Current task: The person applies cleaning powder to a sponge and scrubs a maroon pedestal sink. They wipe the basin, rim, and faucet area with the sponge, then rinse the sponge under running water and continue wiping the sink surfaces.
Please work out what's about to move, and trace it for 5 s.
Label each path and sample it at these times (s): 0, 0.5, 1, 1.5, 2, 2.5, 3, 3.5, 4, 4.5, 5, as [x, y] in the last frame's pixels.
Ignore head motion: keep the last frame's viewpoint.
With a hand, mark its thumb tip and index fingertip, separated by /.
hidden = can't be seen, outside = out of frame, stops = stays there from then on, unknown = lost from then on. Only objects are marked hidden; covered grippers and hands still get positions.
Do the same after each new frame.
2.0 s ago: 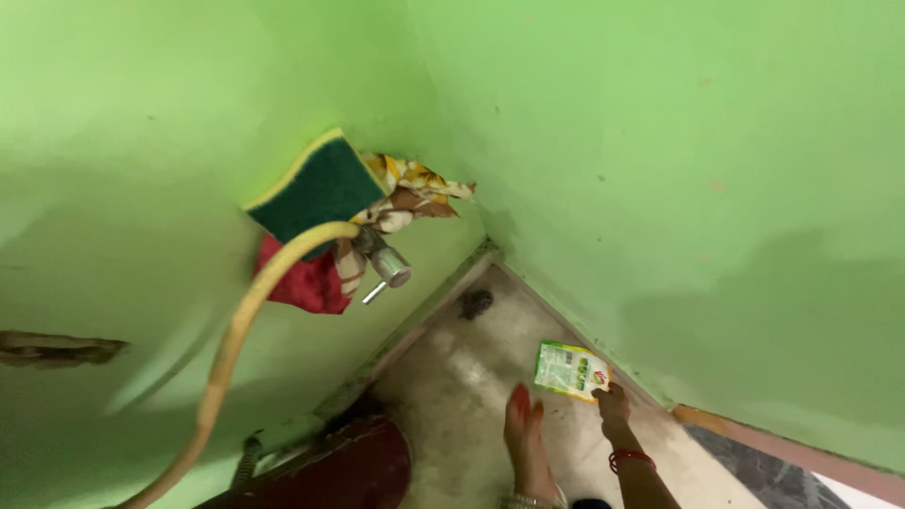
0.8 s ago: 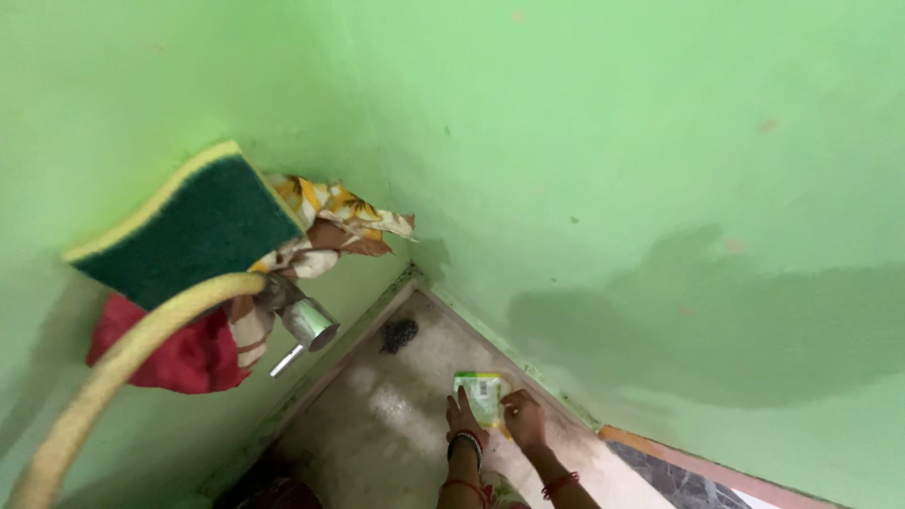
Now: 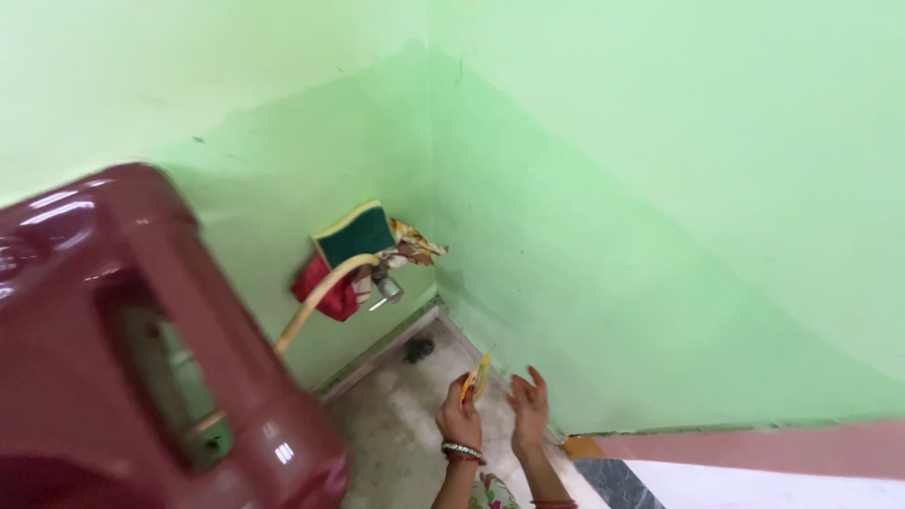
yellow Vim dishwash pouch: [478, 378] [493, 321] [482, 301] [507, 272] [529, 295] [531, 294] [528, 302] [508, 335] [486, 347] [460, 329] [438, 352]
green and yellow sponge: [355, 235] [355, 235] [355, 235] [355, 235] [355, 235] [365, 212] [378, 104] [181, 321] [201, 371] [204, 374] [143, 415]
left hand: [467, 386]/[466, 372] [478, 324]/[467, 305] [422, 292]/[428, 264] [409, 234]/[415, 223] [412, 243]/[382, 227] [377, 202]/[372, 197] [375, 118]/[362, 97] [175, 255]/[138, 241] [200, 312]/[140, 300] [177, 294]/[124, 283] [332, 328]/[346, 303]
right hand: [514, 381]/[527, 367] [530, 358]/[497, 337] [501, 337]/[482, 312] [519, 335]/[508, 312] [543, 343]/[525, 322] [544, 339]/[529, 325] [541, 352]/[523, 333] [511, 401]/[491, 368] [502, 416]/[481, 382] [478, 399]/[460, 370] [463, 412]/[457, 368]

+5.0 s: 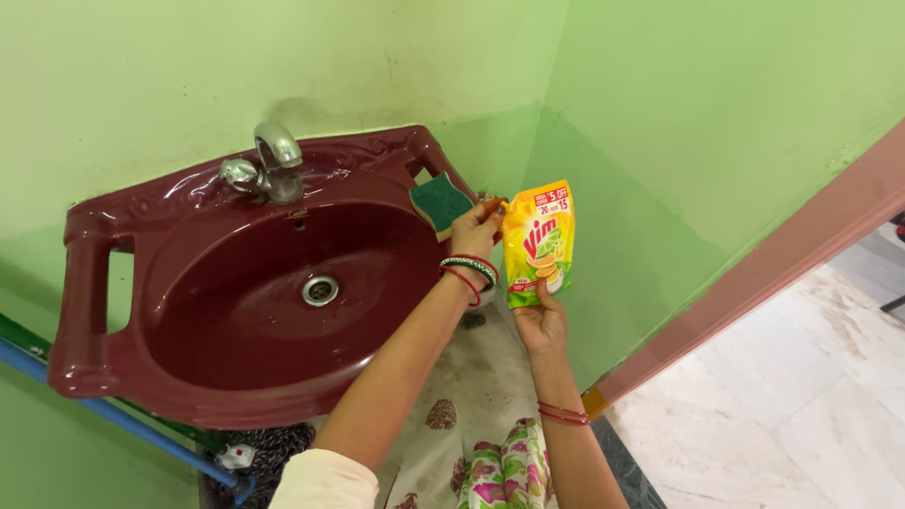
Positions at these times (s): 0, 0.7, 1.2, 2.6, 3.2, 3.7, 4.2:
yellow Vim dishwash pouch: [539, 242] [551, 243] [564, 249] [539, 231] [521, 217] [504, 179] [493, 191]
green and yellow sponge: [441, 204] [441, 204] [437, 201] [412, 213] stops
left hand: [500, 208]/[505, 203] [505, 203]/[499, 203] [472, 233]/[445, 203] [484, 194]/[485, 204] [467, 197]/[472, 183] [419, 207]/[452, 183] [425, 199]/[427, 182]
right hand: [543, 281]/[540, 266] [557, 285]/[565, 266] [566, 290]/[568, 273] [541, 272]/[569, 249] [528, 256]/[548, 232] [513, 221]/[511, 203] [516, 228]/[539, 197]

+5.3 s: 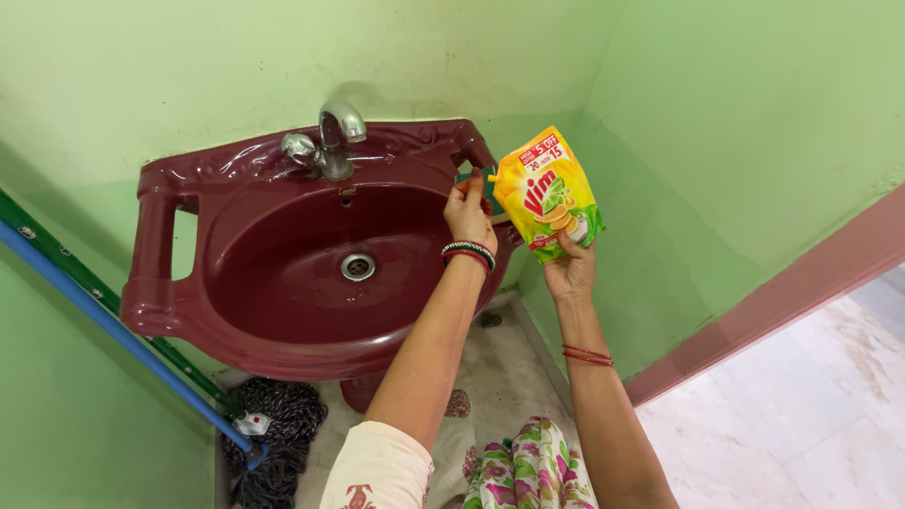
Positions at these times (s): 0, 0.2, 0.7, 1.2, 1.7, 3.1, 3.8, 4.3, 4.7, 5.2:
yellow Vim dishwash pouch: [547, 194] [554, 192] [551, 189] [546, 182] [545, 182] [542, 180] [547, 179] [547, 179] [566, 182] [559, 189]
left hand: [473, 172]/[475, 182] [441, 187]/[449, 195] [433, 216]/[446, 221] [438, 218]/[452, 226] [440, 217]/[453, 226] [440, 219]/[451, 223] [442, 218]/[451, 223] [441, 218]/[450, 222] [439, 219]/[449, 224] [453, 206]/[455, 206]
right hand: [561, 233]/[583, 210] [566, 229]/[593, 209] [565, 218]/[596, 197] [561, 211]/[586, 192] [560, 210]/[584, 192] [560, 207]/[583, 190] [565, 206]/[588, 188] [565, 205]/[588, 187] [579, 212]/[600, 194] [569, 222]/[562, 215]

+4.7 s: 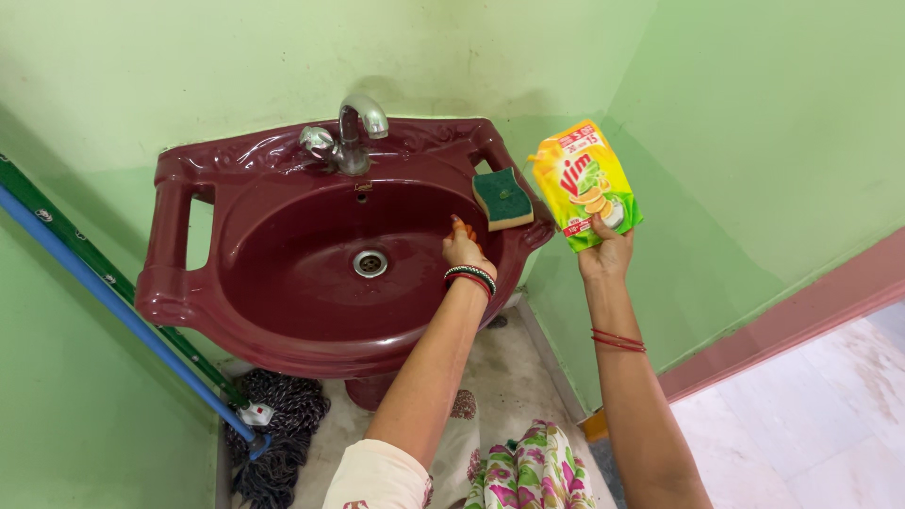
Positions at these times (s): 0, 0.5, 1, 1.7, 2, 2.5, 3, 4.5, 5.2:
yellow Vim dishwash pouch: [584, 185] [576, 192] [572, 209] [587, 208] [586, 211] [593, 216] [594, 220] [582, 232] [591, 192]
left hand: [453, 218]/[462, 223] [469, 205]/[470, 205] [535, 165]/[531, 166] [549, 163]/[548, 147] [550, 164]/[542, 144] [553, 174]/[555, 166] [555, 178]/[552, 172] [568, 190]/[573, 187] [558, 151]/[552, 164]
right hand: [596, 216]/[618, 199] [585, 226]/[577, 218] [587, 243]/[581, 232] [596, 246]/[594, 232] [597, 247]/[596, 233] [602, 252]/[601, 237] [602, 257]/[602, 241] [591, 264]/[582, 256] [594, 227]/[592, 211]

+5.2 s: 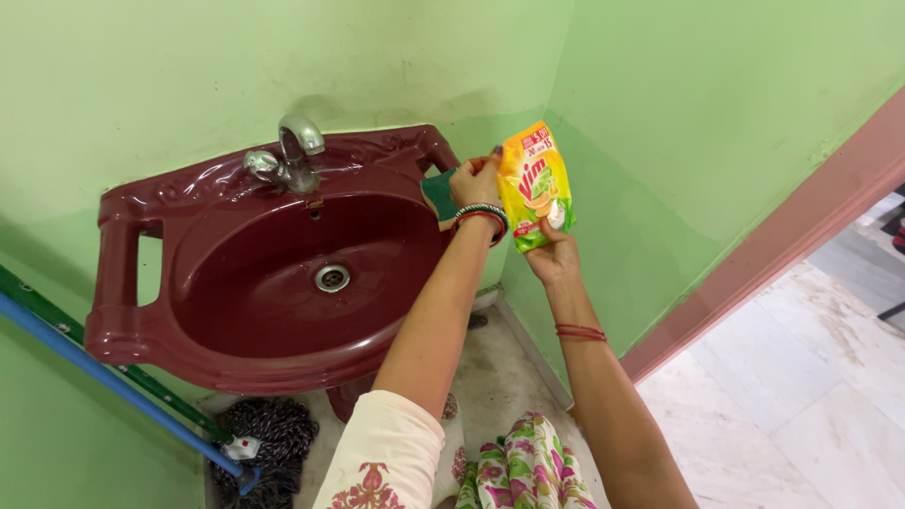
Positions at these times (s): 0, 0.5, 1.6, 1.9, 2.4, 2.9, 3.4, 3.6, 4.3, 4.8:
yellow Vim dishwash pouch: [536, 185] [542, 192] [540, 270] [537, 276] [534, 294] [532, 289] [534, 276] [532, 282] [516, 292] [509, 302]
left hand: [496, 150]/[493, 164] [518, 157]/[516, 163] [521, 256]/[519, 257] [519, 267]/[518, 268] [516, 287]/[517, 286] [517, 283]/[516, 286] [512, 262]/[511, 266] [513, 259]/[511, 264] [502, 273]/[499, 280] [505, 287]/[500, 292]
right hand: [545, 218]/[543, 204] [553, 223]/[544, 215] [538, 304]/[536, 297] [537, 315]/[538, 311] [529, 336]/[535, 324] [525, 333]/[530, 321] [536, 327]/[541, 313] [535, 324]/[538, 310] [524, 337]/[523, 322] [518, 343]/[517, 333]

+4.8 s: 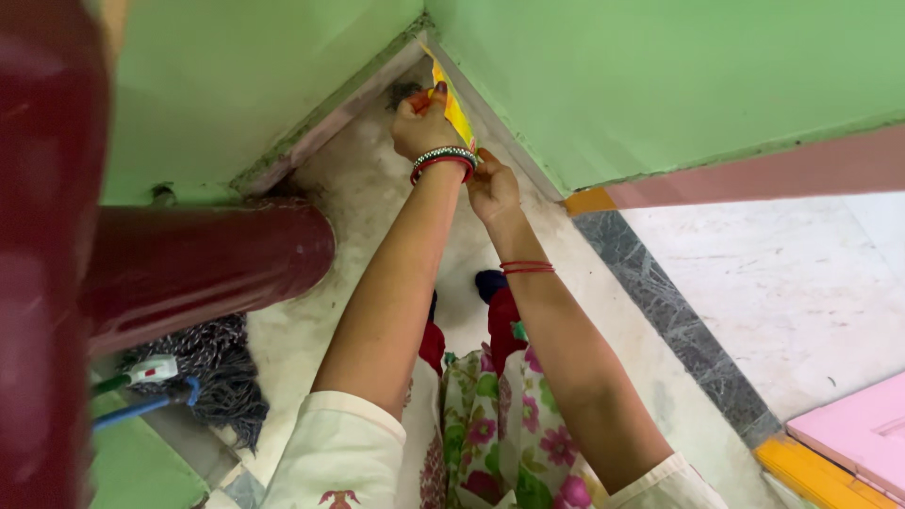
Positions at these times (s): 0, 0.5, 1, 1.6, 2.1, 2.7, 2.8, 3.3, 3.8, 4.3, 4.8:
yellow Vim dishwash pouch: [452, 107] [486, 121] [477, 133] [468, 138] [495, 156] [509, 170] [500, 171] [487, 169] stops
green and yellow sponge: outside outside outside outside outside outside outside outside outside outside [70, 92]
right hand: [478, 162]/[477, 142] [490, 141]/[485, 126] [485, 156]/[481, 143] [487, 165]/[472, 160] [506, 166]/[498, 162] [518, 188]/[521, 170] [518, 189]/[526, 176] [505, 192]/[519, 176] [515, 157]/[516, 133] [518, 67]/[523, 30] [191, 26]/outside

